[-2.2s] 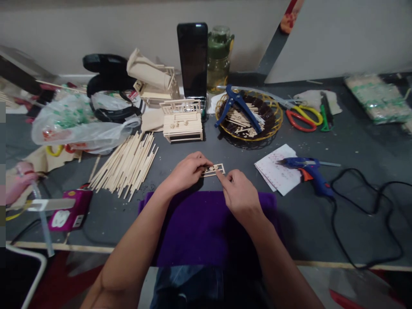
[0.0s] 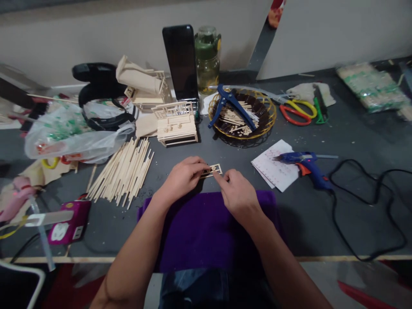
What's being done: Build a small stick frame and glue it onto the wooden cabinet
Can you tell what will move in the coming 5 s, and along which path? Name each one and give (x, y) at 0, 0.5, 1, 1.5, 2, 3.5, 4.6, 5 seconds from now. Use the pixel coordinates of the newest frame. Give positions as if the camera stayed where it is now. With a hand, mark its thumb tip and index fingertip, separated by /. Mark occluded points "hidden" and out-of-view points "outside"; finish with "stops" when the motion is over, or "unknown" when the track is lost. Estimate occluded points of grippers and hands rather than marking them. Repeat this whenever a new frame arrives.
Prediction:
left hand: (201, 170)/(213, 170) (199, 169)/(208, 169) (196, 169)/(207, 171) (199, 171)/(211, 169) (202, 170)/(214, 169) (199, 171)/(200, 173) (208, 171)/(209, 172) (208, 170)/(210, 171)

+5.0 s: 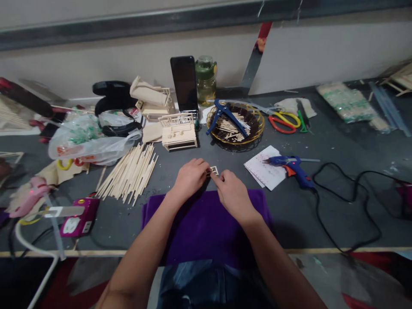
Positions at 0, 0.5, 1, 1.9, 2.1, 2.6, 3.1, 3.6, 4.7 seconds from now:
left hand: (206, 171)/(208, 172) (206, 170)/(208, 173) (206, 170)/(208, 173) (206, 170)/(209, 172) (206, 171)/(209, 172) (203, 186)/(205, 180) (215, 200)/(212, 184) stops
right hand: (218, 183)/(211, 173) (218, 183)/(211, 173) (221, 185)/(213, 174) (221, 186)/(215, 175) (220, 186)/(215, 175) (220, 187)/(215, 176) (220, 186)/(215, 177) (224, 180)/(219, 174) (219, 178)/(211, 172)

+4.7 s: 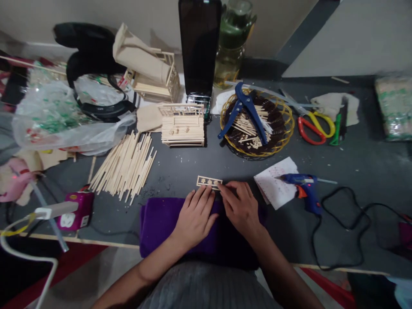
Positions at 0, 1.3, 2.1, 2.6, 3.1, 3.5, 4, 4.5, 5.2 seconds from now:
right hand: (225, 193)/(216, 184) (212, 187)/(203, 185) (221, 185)/(213, 181) (211, 184)/(210, 185) (211, 184)/(208, 181) (213, 184)/(210, 183) (218, 185)/(215, 182) (217, 184)/(215, 185) (220, 196)/(212, 190)

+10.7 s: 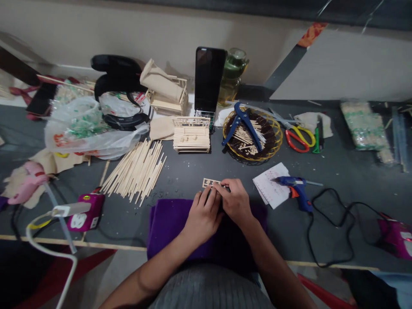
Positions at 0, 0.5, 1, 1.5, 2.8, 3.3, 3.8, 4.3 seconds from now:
blue hot glue gun: (296, 187) (296, 187) (296, 187) (296, 187) (304, 182) (311, 197) (252, 204) (250, 204)
right hand: (221, 190)/(212, 183) (222, 189)/(212, 184) (228, 194)/(218, 190) (230, 196)/(220, 190) (304, 195)/(309, 187) (295, 203)/(300, 202) (247, 209)/(244, 205) (244, 209)/(241, 206)

